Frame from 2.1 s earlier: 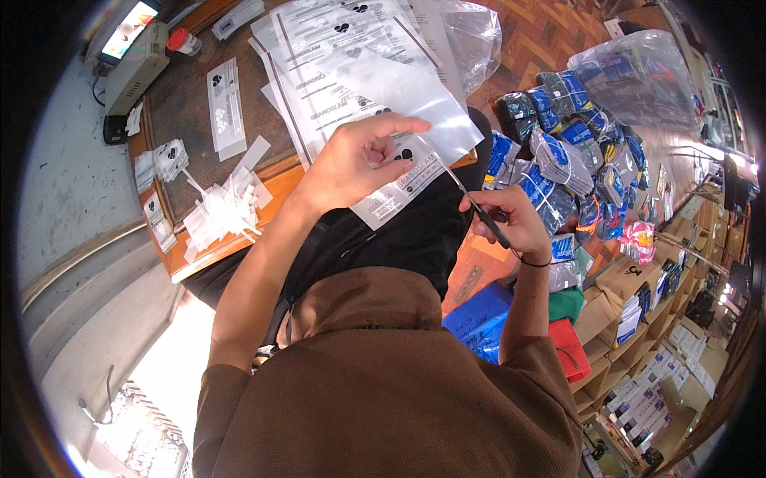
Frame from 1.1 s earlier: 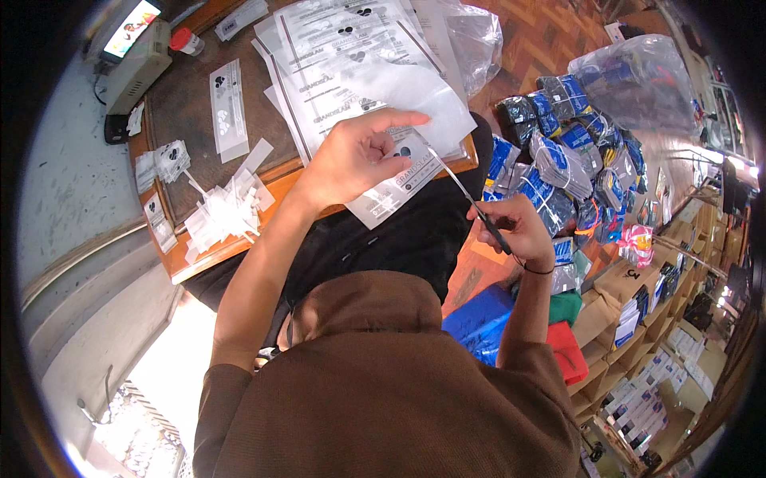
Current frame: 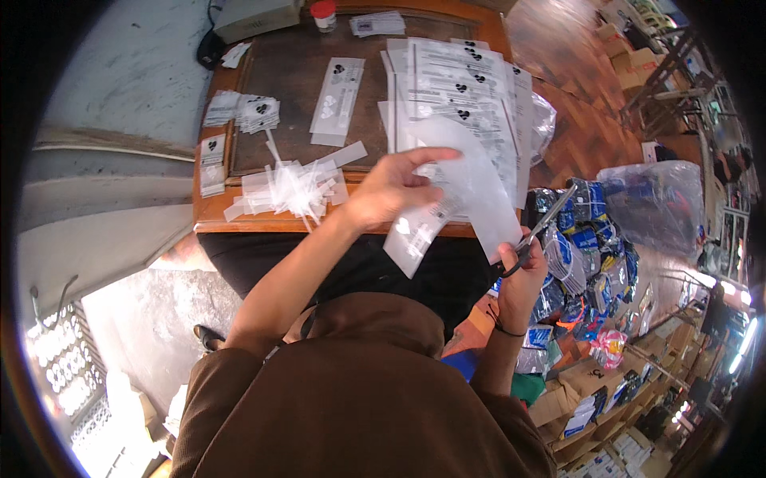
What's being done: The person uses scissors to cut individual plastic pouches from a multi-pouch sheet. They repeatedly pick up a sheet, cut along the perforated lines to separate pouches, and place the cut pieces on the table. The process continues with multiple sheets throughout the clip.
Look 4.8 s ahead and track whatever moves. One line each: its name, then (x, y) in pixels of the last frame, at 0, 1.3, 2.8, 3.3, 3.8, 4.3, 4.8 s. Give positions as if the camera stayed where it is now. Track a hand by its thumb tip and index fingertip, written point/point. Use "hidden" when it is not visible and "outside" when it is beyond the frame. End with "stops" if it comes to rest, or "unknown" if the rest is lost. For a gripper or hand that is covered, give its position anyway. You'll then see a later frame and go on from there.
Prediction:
black-handled scissors: (530, 237) (449, 167) (447, 177) stops
printed plastic label strip with heart logos: (419, 227) (380, 214) (403, 140) stops
wide blank translucent plastic strip: (479, 191) hidden (422, 242) (431, 189) (397, 181) (377, 197) (354, 222)
left hand: (438, 199)/(455, 161) (371, 206)/(373, 183) (398, 226)/(394, 210) (307, 213)/(301, 191) (281, 234)/(273, 206) stops
right hand: (501, 244)/(515, 227) (458, 190)/(464, 173) (441, 256)/(441, 249) (443, 172)/(449, 182) (405, 163)/(412, 167) (375, 177)/(383, 182) (342, 184)/(361, 197)

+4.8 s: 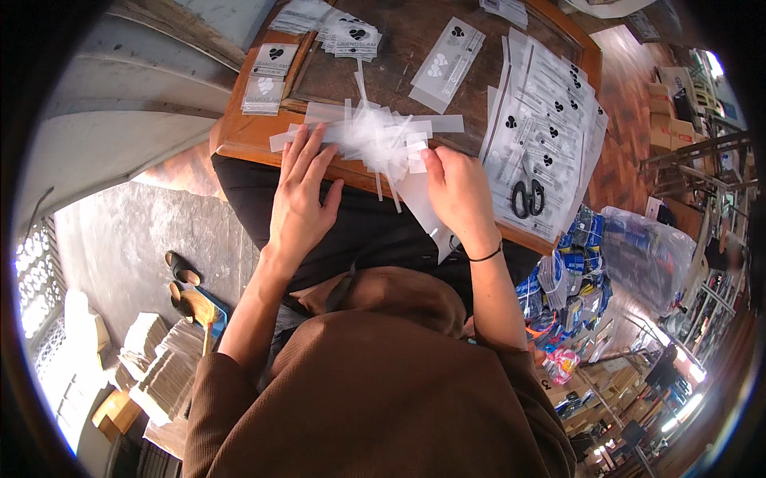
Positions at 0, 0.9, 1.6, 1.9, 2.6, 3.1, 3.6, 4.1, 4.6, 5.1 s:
black-handled scissors: (527, 188) (527, 188) (527, 188) (527, 188) (527, 188) (527, 188) (527, 188) (526, 186) (522, 180) (553, 201)
wide blank translucent plastic strip: (421, 195) (432, 199) (430, 187) (430, 184) (426, 178) (417, 175) (424, 174) (444, 179) stops
left hand: (333, 180)/(336, 146) (332, 182)/(355, 150) (333, 181)/(347, 152) (333, 180)/(347, 150) (333, 180)/(345, 145) (330, 175)/(330, 132) (329, 175)/(332, 137) (336, 166)/(344, 129) (497, 141)/(538, 123) (496, 111)/(506, 91)
right hand: (424, 151)/(435, 171) (452, 186)/(457, 172) (448, 175)/(460, 165) (451, 174)/(453, 166) (449, 169)/(452, 160) (442, 163)/(446, 157) (448, 156)/(454, 151) (527, 198)/(540, 185) (511, 195)/(532, 180) (548, 213)/(552, 188)

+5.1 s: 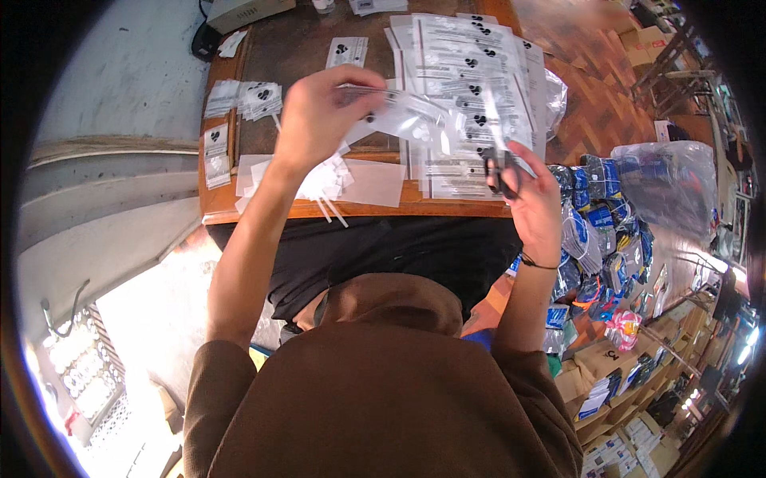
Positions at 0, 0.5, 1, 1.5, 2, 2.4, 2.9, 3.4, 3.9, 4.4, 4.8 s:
black-handled scissors: (498, 158) (407, 164) (347, 156) (349, 220) (327, 231) (329, 235) (331, 234) (331, 234) (332, 229) stops
printed plastic label strip with heart logos: (401, 119) (323, 200) (292, 194) (274, 195) (267, 193) stops
left hand: (380, 102)/(381, 79) (276, 219)/(280, 211) (285, 245)/(280, 221) (302, 199)/(290, 180) (305, 196)/(288, 176) (308, 202)/(291, 181) stops
right hand: (499, 172)/(501, 146) (389, 191)/(402, 165) (339, 180)/(353, 150) (345, 253)/(352, 220) (326, 274)/(327, 235) (329, 272)/(330, 238) (331, 273)/(331, 237) (331, 274)/(332, 238) (332, 271)/(334, 237) stops

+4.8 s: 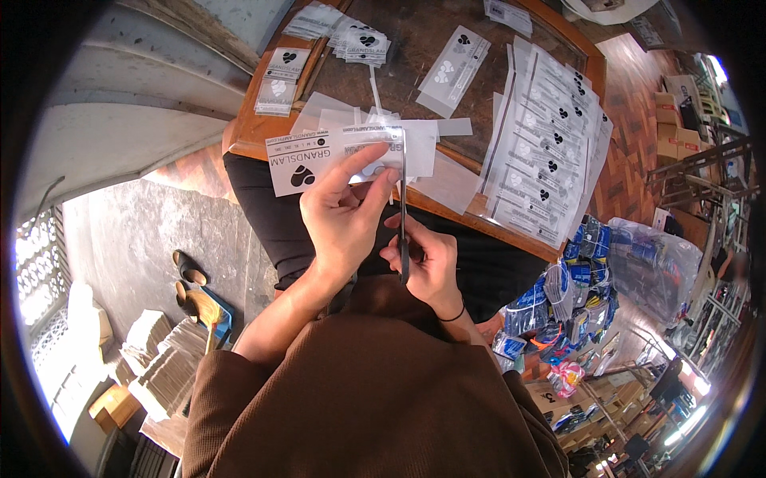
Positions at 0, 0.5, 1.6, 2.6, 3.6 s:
black-handled scissors: (403, 213) (393, 208) (441, 206) (418, 222) (415, 221)
printed plastic label strip with heart logos: (347, 155) (341, 158) (380, 133) (389, 137) (389, 138)
left hand: (389, 174)/(382, 148) (379, 177)/(374, 157) (391, 170)/(390, 157) (405, 182)/(400, 161) (405, 182)/(399, 161)
right hand: (375, 252)/(388, 220) (374, 232)/(379, 220) (421, 228)/(418, 204) (396, 259)/(401, 231) (396, 255)/(402, 229)

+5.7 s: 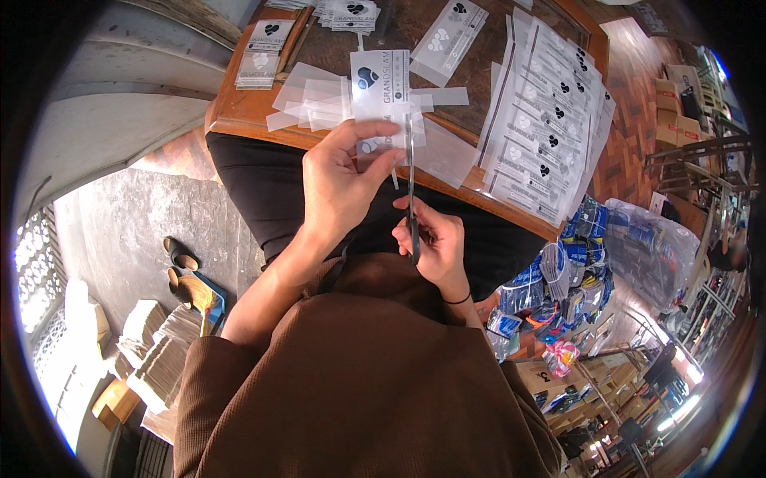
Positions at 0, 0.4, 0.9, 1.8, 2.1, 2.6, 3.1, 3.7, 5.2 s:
black-handled scissors: (412, 195) (415, 194) (410, 192) (419, 190) (444, 188) (460, 205) (478, 196) (490, 136) (472, 226)
printed plastic label strip with heart logos: (379, 108) (387, 112) (380, 117) (372, 124) (339, 109) (343, 111) (381, 124) (410, 152) (496, 173)
left hand: (396, 155)/(391, 130) (398, 160)/(394, 135) (395, 166)/(390, 141) (390, 169)/(384, 149) (364, 149)/(354, 123) (366, 150)/(356, 122) (385, 157)/(382, 129) (389, 156)/(376, 119) (482, 186)/(480, 170)
right hand: (392, 227)/(396, 204) (394, 224)/(398, 203) (391, 222)/(394, 201) (406, 202)/(399, 188) (437, 201)/(420, 188) (463, 220)/(437, 210) (444, 211)/(454, 183) (445, 142)/(471, 115) (448, 247)/(454, 219)

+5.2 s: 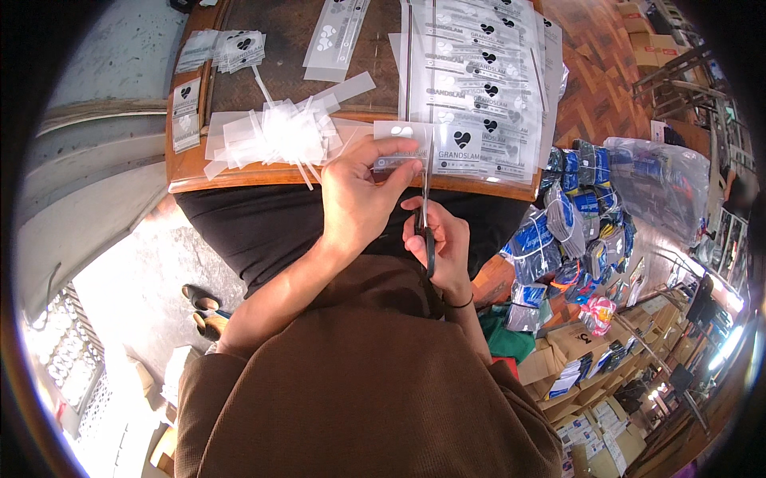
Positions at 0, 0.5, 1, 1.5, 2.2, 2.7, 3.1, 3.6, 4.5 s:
black-handled scissors: (425, 209) (425, 208) (424, 206) (424, 204) (435, 195) (438, 186) (416, 153) (377, 191) (378, 209)
printed plastic label strip with heart logos: (427, 146) (429, 146) (425, 145) (425, 145) (383, 140) (326, 156) (361, 172) (315, 158) (320, 164)
left hand: (416, 165)/(409, 148) (415, 165)/(409, 148) (412, 164)/(406, 146) (412, 162)/(407, 145) (395, 154)/(358, 97) (309, 133)/(305, 114) (355, 160)/(351, 136) (321, 149)/(329, 148) (325, 153)/(332, 156)
right hand: (402, 237)/(406, 206) (401, 237)/(406, 206) (401, 236)/(407, 206) (401, 235)/(409, 206) (412, 220)/(417, 194) (413, 210)/(419, 183) (372, 179)/(390, 147) (365, 230)/(363, 197) (373, 243)/(369, 217)

